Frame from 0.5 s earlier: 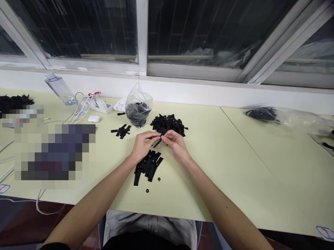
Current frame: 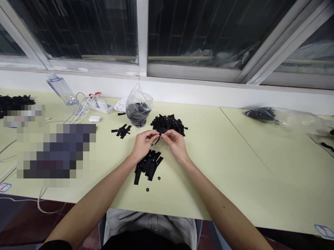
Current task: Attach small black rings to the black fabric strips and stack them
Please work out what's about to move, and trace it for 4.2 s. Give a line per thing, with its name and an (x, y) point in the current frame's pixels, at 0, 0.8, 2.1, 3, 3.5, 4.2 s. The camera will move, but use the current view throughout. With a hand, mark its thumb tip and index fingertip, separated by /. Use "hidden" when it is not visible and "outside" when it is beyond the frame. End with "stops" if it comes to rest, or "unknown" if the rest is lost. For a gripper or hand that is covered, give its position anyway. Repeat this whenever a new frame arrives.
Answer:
black fabric strip: (158, 140) (162, 141) (162, 145) stops
left hand: (159, 136)/(160, 135) (159, 136)/(160, 137) (160, 139)/(163, 141) (161, 138)/(164, 140) (161, 141)/(162, 141) (159, 145)/(164, 147)
right hand: (163, 135)/(164, 137) (163, 137)/(160, 138) (166, 139)/(164, 141) (168, 140)/(163, 142) (170, 136)/(168, 138) (169, 143)/(166, 146)

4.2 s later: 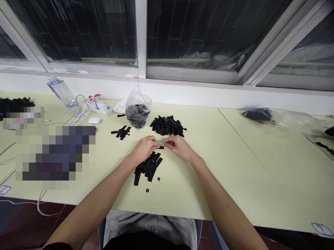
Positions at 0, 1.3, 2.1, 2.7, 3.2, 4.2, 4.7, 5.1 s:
black fabric strip: (160, 147) (152, 145) (152, 145) (154, 145) (156, 141) (161, 143) stops
left hand: (158, 146)/(163, 148) (154, 138)/(161, 139) (154, 138)/(160, 138) (156, 139)/(161, 134) (156, 138)/(161, 131) (161, 144)/(166, 134) (161, 144)/(166, 134) (162, 141)/(164, 130)
right hand: (168, 144)/(165, 147) (171, 139)/(168, 139) (187, 129)/(182, 125) (165, 146)/(165, 148) (166, 140)/(166, 141) (162, 140)/(163, 140) (163, 138)/(165, 138) (163, 138)/(163, 137)

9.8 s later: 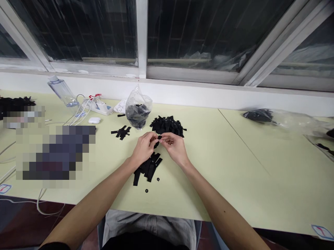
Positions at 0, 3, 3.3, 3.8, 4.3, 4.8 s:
left hand: (156, 140)/(158, 141) (152, 132)/(148, 134) (155, 134)/(150, 134) (151, 131)/(150, 129) (160, 139)/(159, 140) (160, 140)/(160, 142)

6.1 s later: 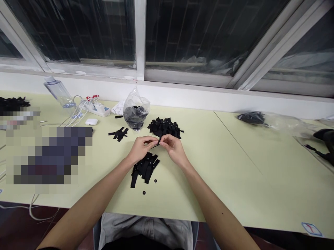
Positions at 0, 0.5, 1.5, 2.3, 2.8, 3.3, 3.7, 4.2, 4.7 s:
black fabric strip: (159, 142) (159, 143) (158, 149) (154, 147) (154, 149) (153, 143) (157, 145) (160, 145) (160, 145)
left hand: (158, 142)/(159, 142) (158, 143)/(159, 143) (159, 144)/(159, 147) (158, 139)/(159, 141) (159, 145)/(159, 146) (155, 140)/(157, 139) (158, 143)/(163, 135) (160, 147)/(166, 135) (159, 148)/(167, 137)
right hand: (160, 143)/(161, 143) (160, 143)/(161, 143) (163, 143)/(161, 146) (164, 141)/(162, 143) (165, 148)/(165, 150) (164, 149)/(164, 150) (163, 142)/(163, 141) stops

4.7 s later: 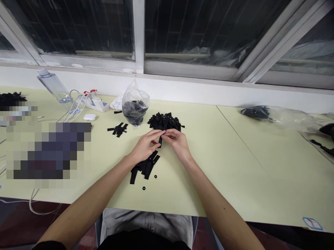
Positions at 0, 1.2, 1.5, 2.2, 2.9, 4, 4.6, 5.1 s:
black fabric strip: (160, 141) (153, 132) (153, 135) (153, 133) (153, 137) (154, 140) (157, 137) (158, 137)
small black ring: (156, 142) (156, 142) (156, 142) (156, 141) (157, 138) (157, 134) hidden hidden
left hand: (160, 144)/(167, 132) (154, 132)/(154, 131) (154, 132)/(155, 131) (154, 133)/(156, 131) (155, 134)/(157, 132) (155, 135)/(154, 134) (158, 138)/(159, 136) (158, 137)/(158, 139)
right hand: (163, 136)/(164, 134) (160, 139)/(157, 137) (158, 142)/(155, 144) (158, 141)/(156, 144) (160, 140)/(158, 141) (159, 136)/(157, 136) (160, 136)/(159, 138) (160, 136)/(159, 137)

